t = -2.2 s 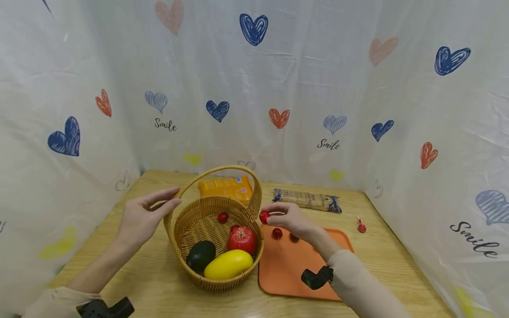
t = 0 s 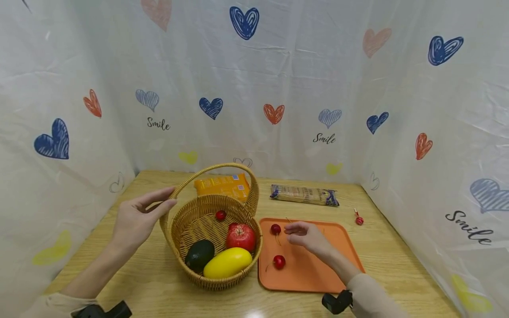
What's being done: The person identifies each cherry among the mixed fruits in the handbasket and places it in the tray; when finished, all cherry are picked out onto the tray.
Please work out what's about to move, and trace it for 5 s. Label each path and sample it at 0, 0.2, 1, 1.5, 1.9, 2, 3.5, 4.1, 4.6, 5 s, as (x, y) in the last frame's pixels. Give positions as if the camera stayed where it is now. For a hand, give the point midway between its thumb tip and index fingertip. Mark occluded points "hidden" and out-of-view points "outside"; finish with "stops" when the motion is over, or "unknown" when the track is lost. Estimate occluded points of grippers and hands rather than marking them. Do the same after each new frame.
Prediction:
red cherry: (220, 216) (220, 216) (220, 216) (220, 216) (220, 216) (220, 216) hidden hidden (212, 223) (249, 217)
right hand: (284, 235) (276, 230) (217, 213) (203, 192) (207, 196) (207, 197) (204, 217) (204, 216) (207, 223) (244, 216)

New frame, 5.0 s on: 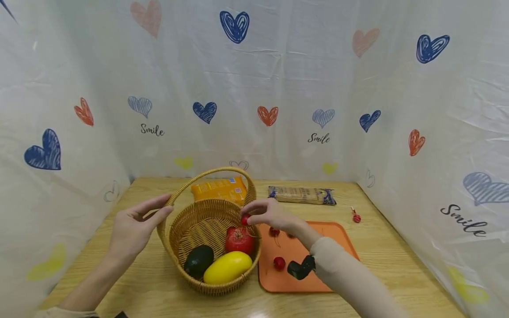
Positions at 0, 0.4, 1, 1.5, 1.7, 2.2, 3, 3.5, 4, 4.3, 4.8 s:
red cherry: (246, 220) (306, 226) (308, 258) (309, 265) stops
right hand: (241, 219) (301, 224) (304, 258) (305, 264) (305, 264) (306, 237) (223, 220) (200, 203) (215, 198) (212, 201) (212, 212)

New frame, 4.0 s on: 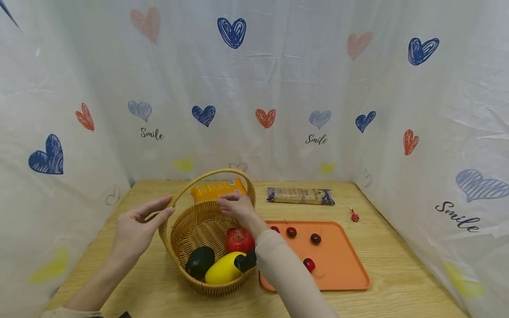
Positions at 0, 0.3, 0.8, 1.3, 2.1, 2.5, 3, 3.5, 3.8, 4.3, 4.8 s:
red cherry: (231, 232) (231, 232) (231, 232) (231, 232) (231, 232) (223, 230) (212, 227) (216, 215) (228, 215) (247, 216) (288, 215)
right hand: (215, 200) (213, 203) (212, 213) (219, 229) (207, 219) (198, 227) (207, 235) (210, 218) (221, 218) (242, 217) (284, 215)

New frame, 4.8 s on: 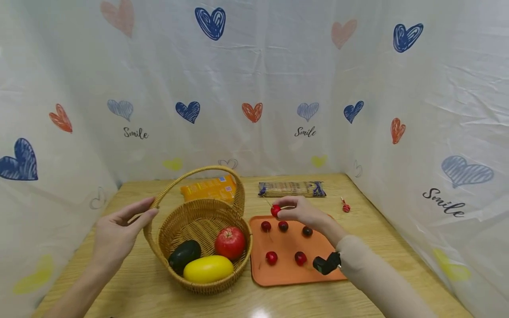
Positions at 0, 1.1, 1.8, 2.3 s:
red cherry: (276, 210) (326, 233) (327, 248) (325, 250)
right hand: (272, 211) (325, 235) (324, 251) (323, 249)

